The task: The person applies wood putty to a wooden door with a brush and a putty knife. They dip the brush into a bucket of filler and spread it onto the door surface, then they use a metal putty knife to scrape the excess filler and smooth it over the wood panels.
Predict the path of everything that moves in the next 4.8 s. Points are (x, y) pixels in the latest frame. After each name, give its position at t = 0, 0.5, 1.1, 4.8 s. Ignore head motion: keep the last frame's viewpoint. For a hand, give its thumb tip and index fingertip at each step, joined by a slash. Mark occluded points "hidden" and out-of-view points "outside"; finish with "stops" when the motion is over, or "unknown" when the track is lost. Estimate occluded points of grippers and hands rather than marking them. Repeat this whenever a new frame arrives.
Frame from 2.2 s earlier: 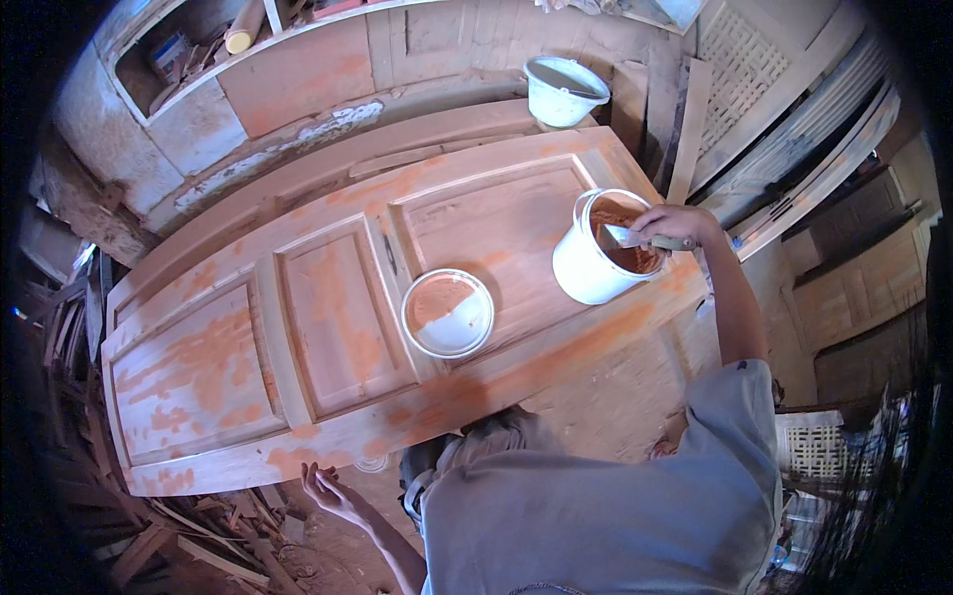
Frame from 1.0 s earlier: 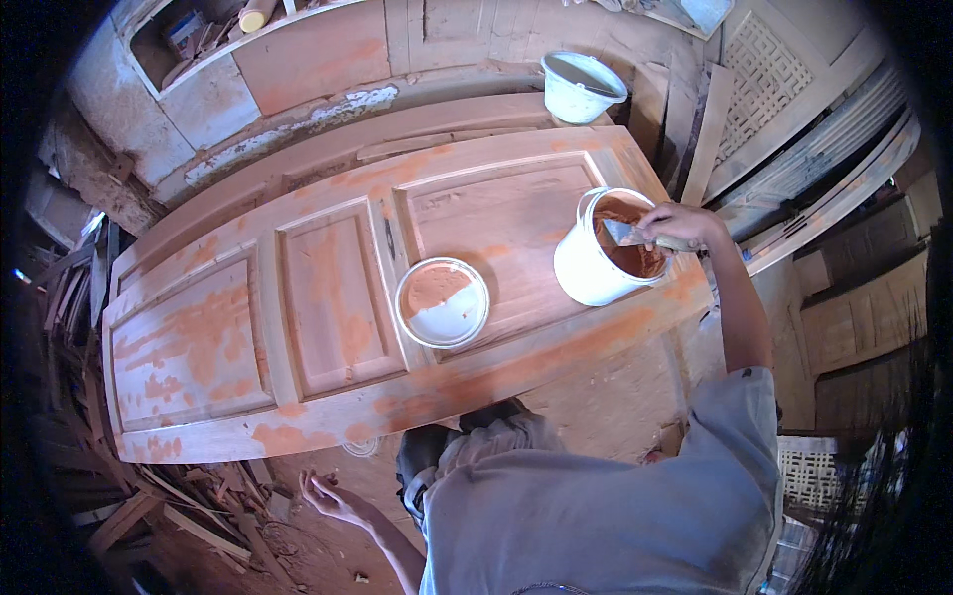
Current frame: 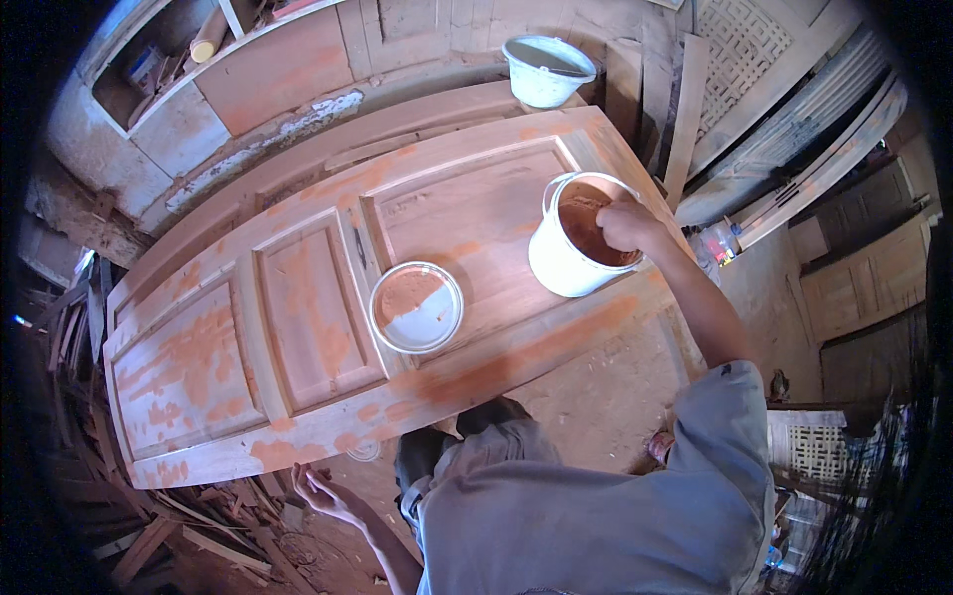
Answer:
left hand: (306, 473)/(299, 464) (308, 495)/(306, 488) (310, 478)/(305, 468) unknown
right hand: (612, 229)/(609, 227) (621, 227)/(618, 237) (635, 250)/(634, 232) (636, 266)/(642, 249)

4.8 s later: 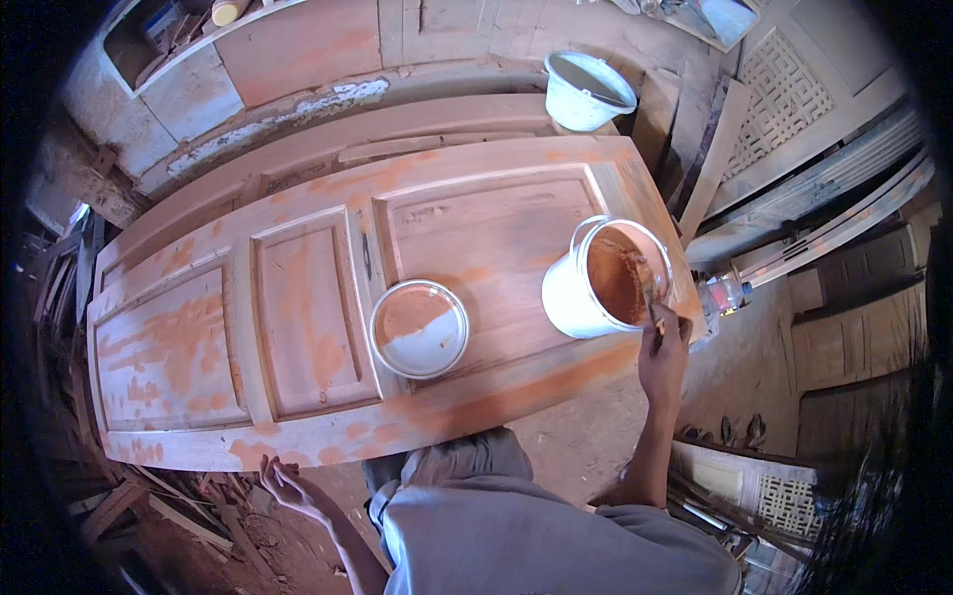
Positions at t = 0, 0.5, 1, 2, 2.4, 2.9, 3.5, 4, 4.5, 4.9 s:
metal putty knife with pale handle: (652, 302) (652, 319) (640, 315) (688, 288) (319, 350) (259, 368) (252, 353) (260, 360) (259, 363) (250, 347)
right hand: (652, 324)/(661, 307) (646, 332)/(648, 321) (640, 331)/(636, 324) (679, 299)/(692, 286) (318, 358)/(321, 343) (263, 373)/(252, 359) (255, 360)/(248, 350) (263, 365)/(254, 353) (260, 370)/(253, 357) (244, 345)/(253, 343)

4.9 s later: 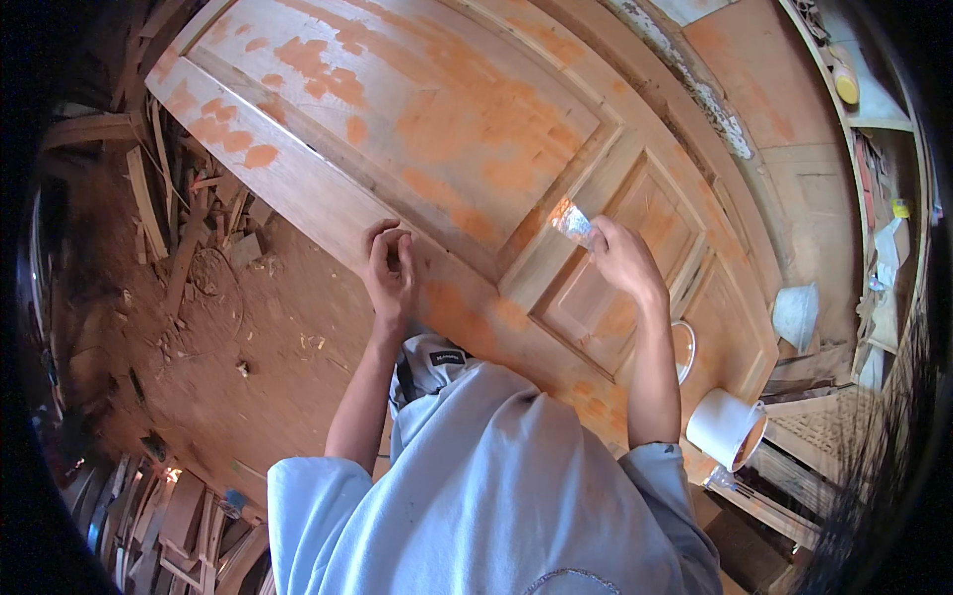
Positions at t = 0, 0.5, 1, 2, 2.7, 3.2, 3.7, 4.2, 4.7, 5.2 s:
metal putty knife with pale handle: (591, 237) (573, 244) (575, 248) (596, 237) (509, 210) (476, 204) (573, 242) (554, 244) (557, 251) (583, 252)
left hand: (404, 237)/(405, 234) (406, 238)/(405, 234) (415, 244)/(410, 235) (556, 252)/(538, 205) (316, 151)/(293, 135) stops
right hand: (594, 232)/(590, 233) (564, 250)/(567, 233) (573, 262)/(574, 235) (572, 229)/(567, 224) (515, 219)/(527, 215) (496, 221)/(506, 213) (556, 228)/(558, 225) (541, 230)/(544, 224) (537, 233)/(540, 227) (569, 234)/(571, 227)

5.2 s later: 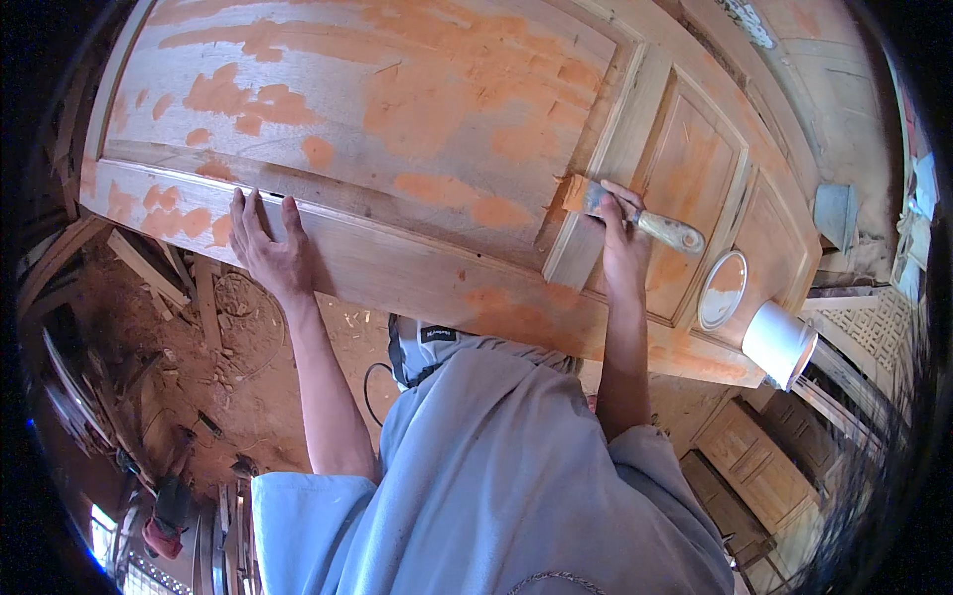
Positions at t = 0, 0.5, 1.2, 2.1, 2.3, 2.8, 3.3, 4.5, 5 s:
metal putty knife with pale handle: (628, 213) (618, 230) (513, 200) (597, 208) (591, 207) (625, 208) (585, 202) (594, 229) (580, 222)
right hand: (609, 195)/(608, 182) (599, 209)/(599, 199) (517, 206)/(534, 187) (580, 196)/(580, 189) (571, 194)/(576, 185) (618, 199)/(611, 187) (569, 191)/(572, 186) (576, 210)/(575, 204) (562, 207)/(564, 202)

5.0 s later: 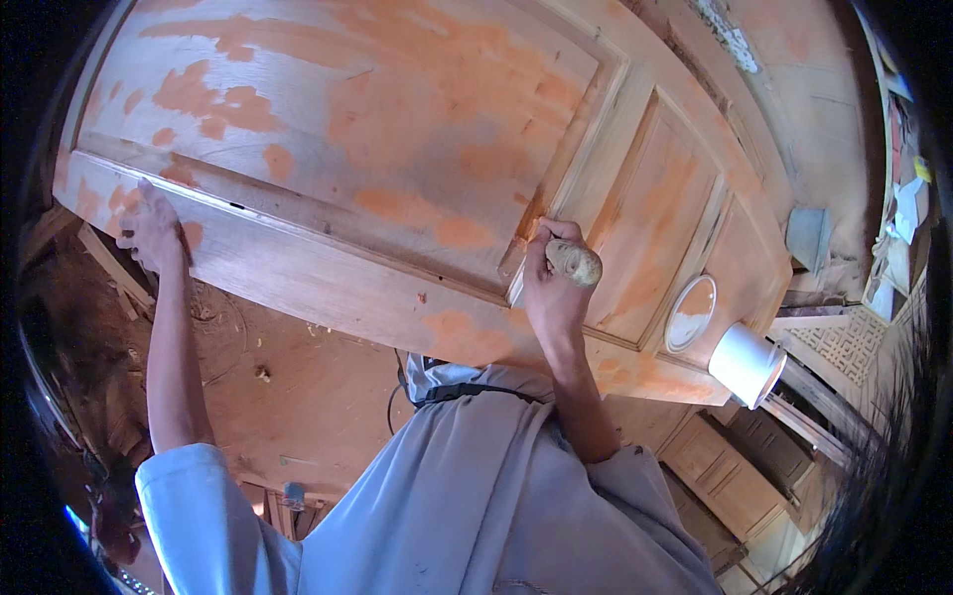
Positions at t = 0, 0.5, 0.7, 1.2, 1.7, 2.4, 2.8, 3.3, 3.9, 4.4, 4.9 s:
metal putty knife with pale handle: (557, 250) (585, 259) (596, 260) (574, 233) (607, 235) (511, 216) (575, 236) (598, 234) (574, 225) (617, 244) (573, 252)
right hand: (538, 234)/(542, 228) (568, 239)/(566, 228) (594, 247)/(589, 234) (564, 213)/(560, 215) (596, 218)/(590, 212) (511, 226)/(527, 208) (542, 215)/(549, 206) (577, 217)/(576, 218) (554, 209)/(555, 206) (597, 231)/(591, 218) (554, 239)/(557, 230)

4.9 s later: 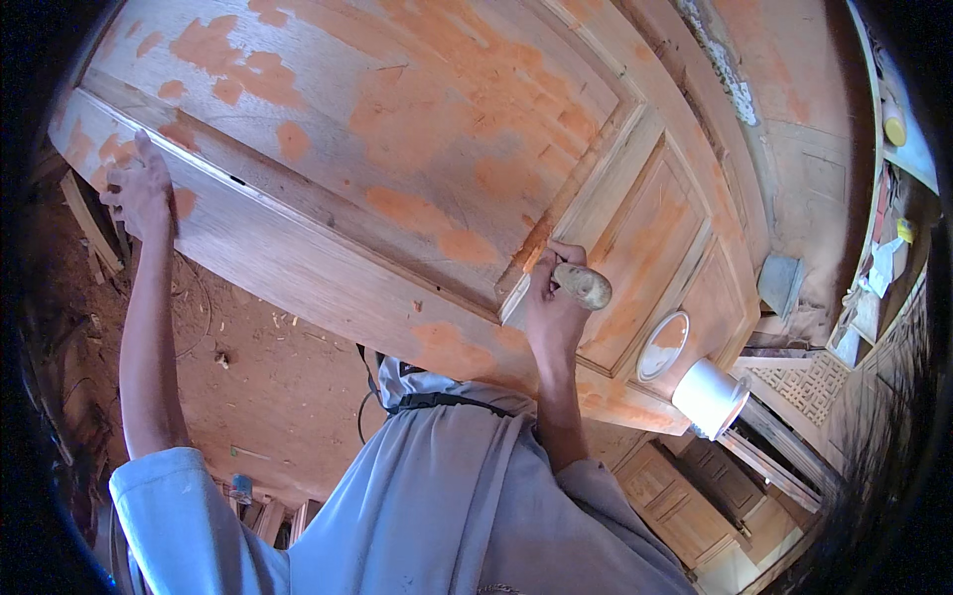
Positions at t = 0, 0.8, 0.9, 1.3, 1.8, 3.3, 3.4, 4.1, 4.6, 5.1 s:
metal putty knife with pale handle: (561, 272) (592, 283) (588, 269) (523, 228) (571, 233) (620, 266) (620, 265) (569, 272) (609, 285) (577, 271)
right hand: (545, 258)/(548, 249) (577, 263)/(576, 253) (571, 255)/(570, 247) (521, 237)/(536, 228) (533, 200)/(532, 198) (604, 242)/(594, 225) (610, 244)/(599, 226) (553, 252)/(549, 238) (599, 263)/(588, 247) (559, 251)/(564, 234)

